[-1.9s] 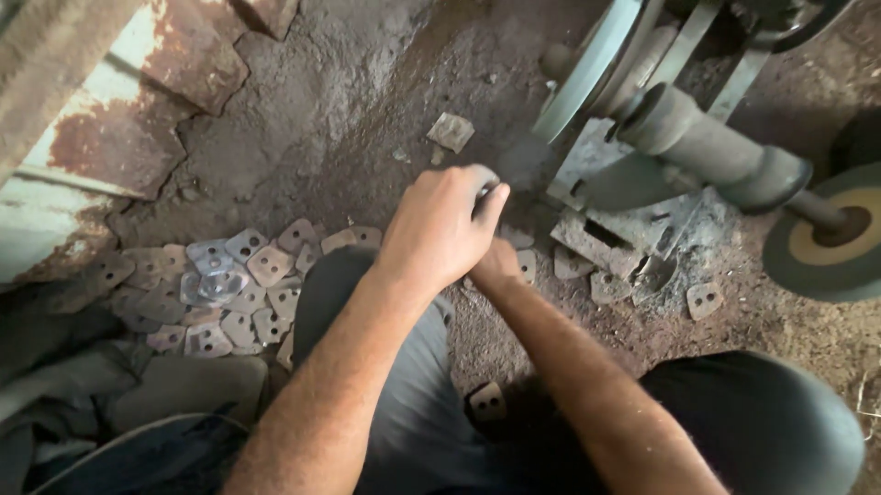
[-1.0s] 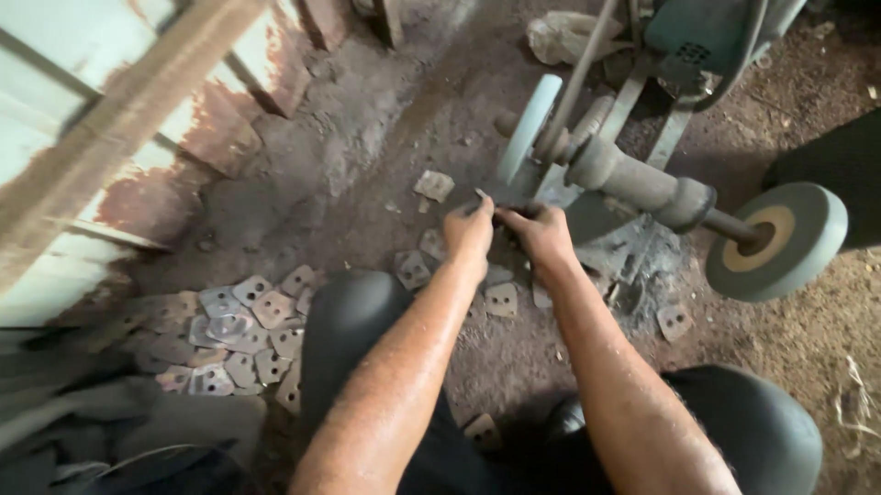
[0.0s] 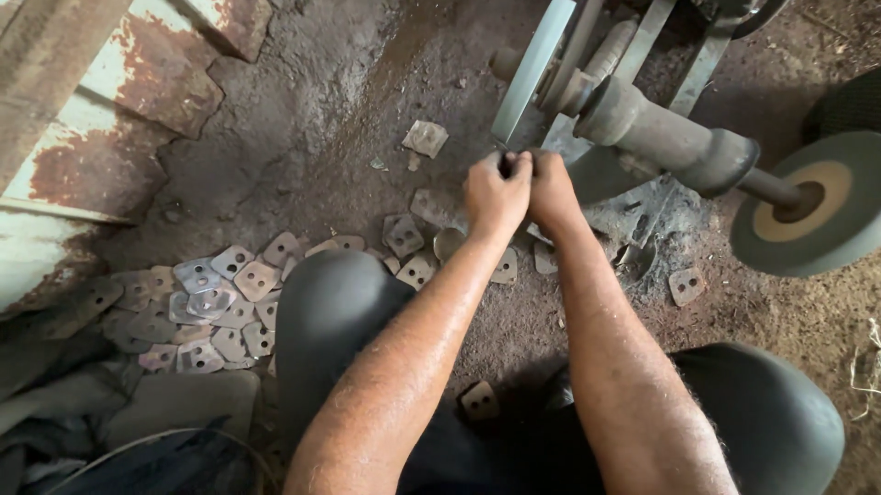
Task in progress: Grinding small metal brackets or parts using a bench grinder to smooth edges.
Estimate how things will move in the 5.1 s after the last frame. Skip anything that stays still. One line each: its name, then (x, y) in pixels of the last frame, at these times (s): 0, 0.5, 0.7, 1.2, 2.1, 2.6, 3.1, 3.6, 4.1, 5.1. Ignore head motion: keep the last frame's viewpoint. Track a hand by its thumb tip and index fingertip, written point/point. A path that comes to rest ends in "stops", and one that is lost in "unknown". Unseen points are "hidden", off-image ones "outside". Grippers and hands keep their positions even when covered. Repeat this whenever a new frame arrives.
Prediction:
left hand: (528, 151)/(513, 166) (546, 160)/(519, 169) stops
right hand: (515, 158)/(517, 167) (519, 153)/(518, 158) (518, 152)/(512, 159) (520, 146)/(510, 166) (524, 146)/(516, 164) (523, 145)/(514, 161) (526, 147)/(519, 165) stops

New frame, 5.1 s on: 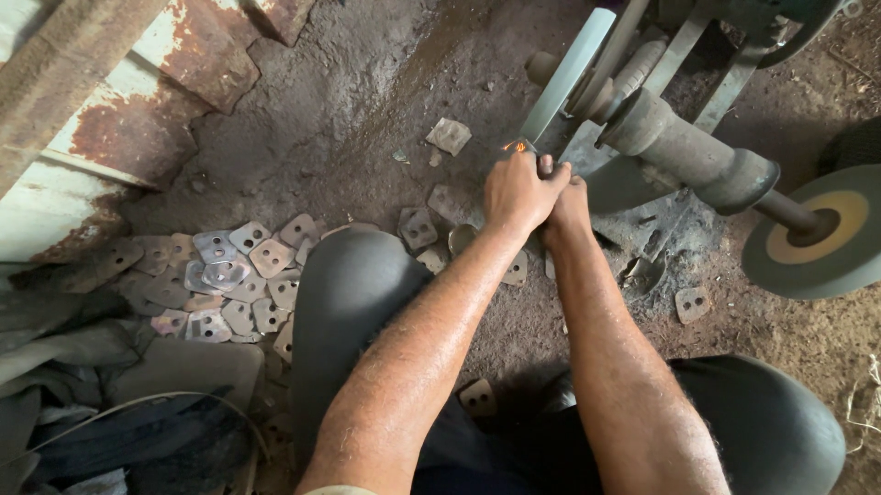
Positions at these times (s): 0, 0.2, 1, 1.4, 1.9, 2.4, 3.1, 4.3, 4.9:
small metal bar with shiny ground tip: (541, 162) (539, 161) (539, 160) (538, 159) (539, 160) (538, 157) (539, 155) (540, 155) (503, 132)
left hand: (568, 166)/(541, 180) (568, 165)/(540, 179) (568, 166)/(538, 178) (565, 163)/(536, 175) (567, 165)/(539, 176) (566, 163)/(538, 173) (567, 161)/(538, 173) (570, 162)/(538, 175) (509, 130)/(506, 142)
right hand: (552, 158)/(539, 169) (548, 157)/(536, 169) (550, 152)/(540, 169) (546, 150)/(535, 167) (549, 154)/(538, 163) (544, 152)/(536, 164) (546, 147)/(535, 158) (545, 150)/(535, 163) (516, 151)/(502, 157)

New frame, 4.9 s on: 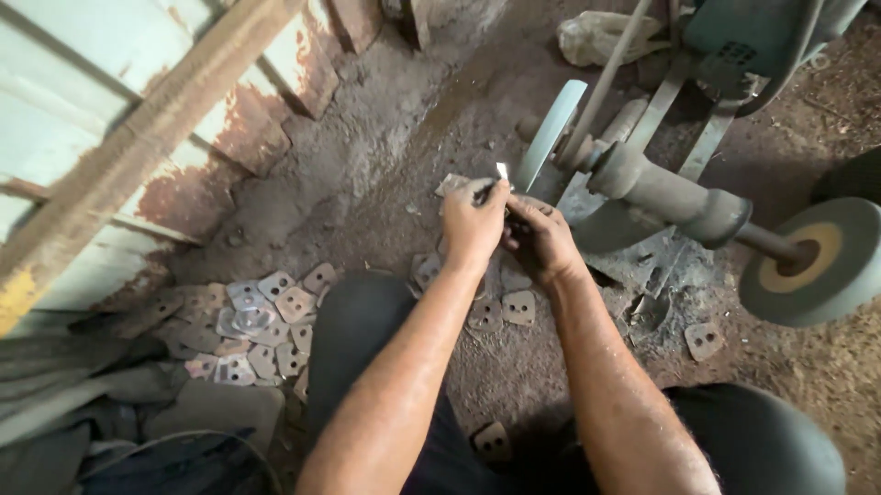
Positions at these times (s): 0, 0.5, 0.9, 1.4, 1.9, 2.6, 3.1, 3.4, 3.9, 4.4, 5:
small metal bar with shiny ground tip: (500, 182) (498, 191) (502, 197) (489, 224) (496, 206) (510, 168) (516, 165) (513, 171) stops
left hand: (504, 180)/(504, 190) (503, 196)/(499, 201) (505, 202)/(500, 201) (509, 221)/(492, 215) (517, 202)/(498, 196) (509, 169)/(502, 169) (508, 176)/(503, 164) (513, 178)/(507, 172) (510, 183)/(505, 178) stops
right hand: (513, 198)/(501, 203) (499, 215)/(492, 223) (497, 222)/(487, 227) (480, 288)/(482, 283) (478, 276)/(481, 265) (512, 194)/(506, 194) (544, 151)/(529, 161) (540, 148)/(531, 167) (533, 151)/(530, 170) stops

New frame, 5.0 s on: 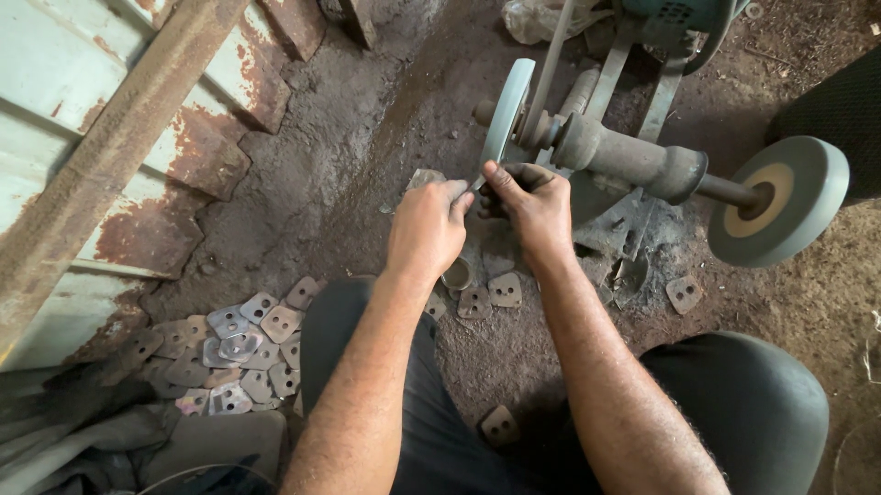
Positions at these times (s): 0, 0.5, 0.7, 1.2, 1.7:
small metal bar with shiny ground tip: (474, 186) (472, 185) (472, 184) (474, 182) (479, 211)
right hand: (491, 165)/(490, 178) (488, 165)/(486, 179) (489, 168)/(485, 177) (494, 178)/(487, 174) (480, 187)/(471, 186)

